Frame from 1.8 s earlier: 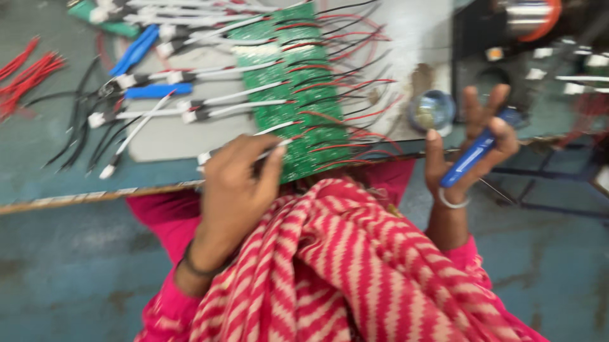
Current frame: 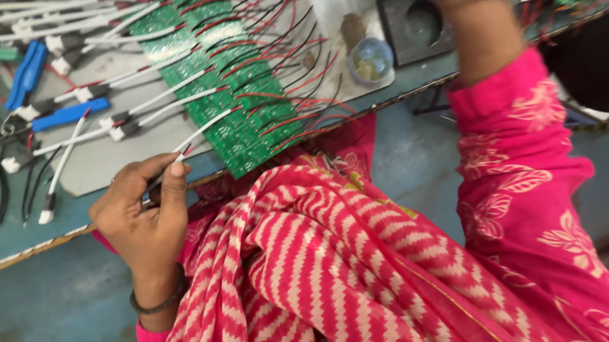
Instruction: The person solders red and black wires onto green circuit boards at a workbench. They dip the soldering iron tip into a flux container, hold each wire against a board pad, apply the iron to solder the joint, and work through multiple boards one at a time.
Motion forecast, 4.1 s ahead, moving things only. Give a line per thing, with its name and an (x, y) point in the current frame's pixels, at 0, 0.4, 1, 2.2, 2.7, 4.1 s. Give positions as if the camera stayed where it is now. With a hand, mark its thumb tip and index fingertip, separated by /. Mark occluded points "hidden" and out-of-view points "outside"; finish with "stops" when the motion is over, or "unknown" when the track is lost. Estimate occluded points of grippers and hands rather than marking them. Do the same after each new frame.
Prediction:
blue soldering iron: hidden hidden outside (439, 38) (438, 29) (427, 77)
white cable with connector: (160, 179) (171, 174) (168, 178) (163, 179) (160, 179) (178, 170)
left hand: (181, 156)/(175, 159) (195, 157)/(186, 158) (191, 161)/(186, 155) (184, 162)/(176, 157) (184, 161)/(176, 155) (230, 143)/(224, 137)

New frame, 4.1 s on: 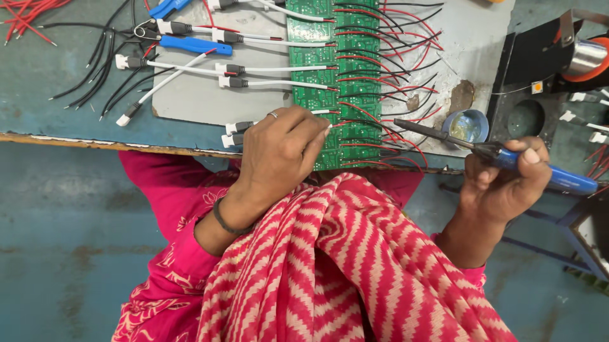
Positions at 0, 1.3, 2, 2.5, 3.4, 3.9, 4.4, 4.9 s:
blue soldering iron: (504, 158) (487, 173) (459, 176) (447, 172) (450, 173) (448, 178) (522, 171) (518, 142)
white cable with connector: (271, 134) (274, 144) (275, 145) (275, 143) (277, 144) (277, 139) (265, 140) (258, 142)
left hand: (325, 132)/(323, 126) (324, 143)/(322, 137) (325, 145)/(324, 137) (325, 143)/(323, 137) (327, 144)/(325, 140) (324, 141)/(320, 141) (318, 145)/(316, 143) (306, 146)/(304, 142)
right hand: (533, 155)/(509, 161) (512, 173)/(497, 170) (473, 175)/(461, 170) (453, 171)/(449, 167) (453, 169)/(448, 166) (446, 176)/(457, 171) (543, 171)/(538, 164) (528, 134)/(523, 132)

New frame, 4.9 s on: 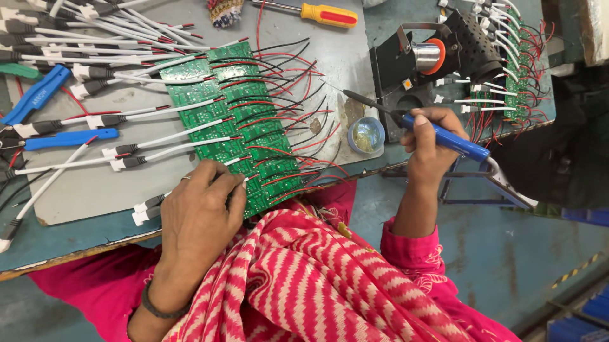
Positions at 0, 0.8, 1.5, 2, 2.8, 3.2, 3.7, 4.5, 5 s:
blue soldering iron: (419, 124) (414, 119) (411, 148) (383, 168) (368, 178) (382, 177) (367, 178) (363, 193) (366, 186)
white cable with connector: (190, 198) (191, 192) (199, 181) (201, 183) stops
left hand: (241, 185)/(238, 181) (251, 178)/(240, 180) (258, 167)/(246, 166) stops
right hand: (423, 117)/(419, 116) (419, 111)/(414, 109) (427, 145)/(425, 140) (390, 165)/(385, 163) (365, 174)/(363, 170) (378, 171)/(379, 167) (368, 173)/(366, 173) (351, 188)/(355, 182) (360, 180)/(362, 178)

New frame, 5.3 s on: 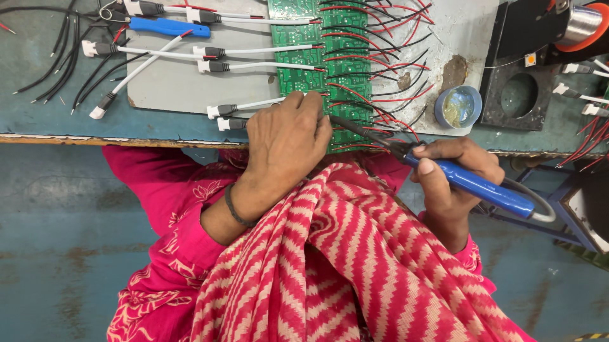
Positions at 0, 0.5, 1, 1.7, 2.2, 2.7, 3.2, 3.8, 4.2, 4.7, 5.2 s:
left hand: (326, 118)/(314, 110) (325, 116)/(315, 108) (325, 117)/(315, 117) (325, 121)/(313, 120) (325, 121)/(311, 123) (326, 119)/(312, 122) (325, 114)/(314, 111) (324, 114)/(316, 110) (326, 114)/(317, 110) (323, 113)/(314, 110) (319, 112)/(312, 112)
right hand: (423, 158)/(425, 153) (432, 155)/(432, 155) (425, 159)/(427, 157) (434, 158)/(435, 157) (433, 159)/(433, 157) (429, 160)/(431, 157) (432, 157)/(432, 155) (429, 157)/(430, 156) (423, 159)/(428, 155) (436, 155)/(436, 154) (425, 155)/(427, 150)

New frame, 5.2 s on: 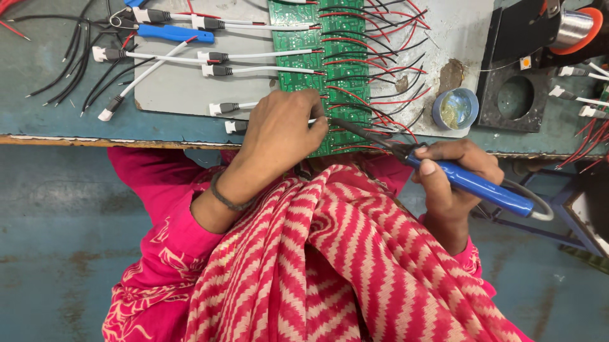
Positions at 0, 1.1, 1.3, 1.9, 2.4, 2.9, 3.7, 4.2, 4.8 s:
blue soldering iron: (428, 164) (426, 162) (423, 161) (427, 163) (432, 163) (437, 164) (492, 151) (439, 150) (447, 150)
right hand: (425, 159)/(427, 154) (420, 157)/(423, 152) (416, 156)/(422, 151) (421, 156)/(425, 152) (423, 157)/(428, 155) (435, 157)/(437, 153) (506, 165)/(507, 138) (443, 143)/(437, 136) (451, 141)/(444, 134)

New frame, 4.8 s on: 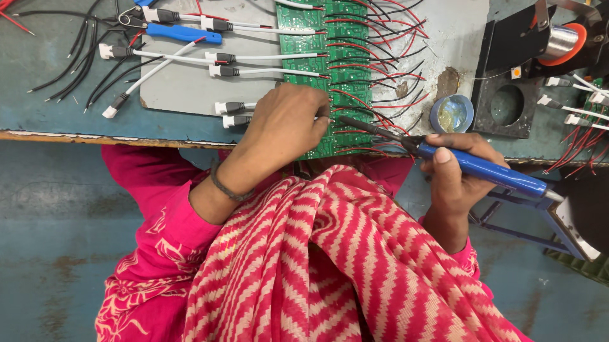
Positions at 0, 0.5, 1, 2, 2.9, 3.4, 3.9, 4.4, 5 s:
blue soldering iron: (440, 155) (432, 153) (442, 154) (437, 156) (433, 152) (421, 165) (469, 144) (474, 134) (452, 144)
white cable with connector: (273, 120) (275, 122) (275, 122) (270, 126) (273, 129) (272, 129) (277, 129) (282, 126) (284, 127)
left hand: (322, 118)/(319, 115) (323, 117)/(319, 116) (322, 118)/(317, 116) (319, 120)/(315, 106) (325, 121)/(325, 77) (325, 122)/(327, 77) (330, 123)/(331, 80) (334, 117)/(338, 75) (334, 116)/(339, 76)
right hand: (444, 147)/(438, 140) (433, 147)/(428, 140) (444, 146)/(438, 139) (438, 149)/(433, 140) (432, 143)/(428, 136) (408, 150)/(412, 147) (495, 138)/(473, 139) (499, 126)/(479, 126) (469, 140)/(458, 134)

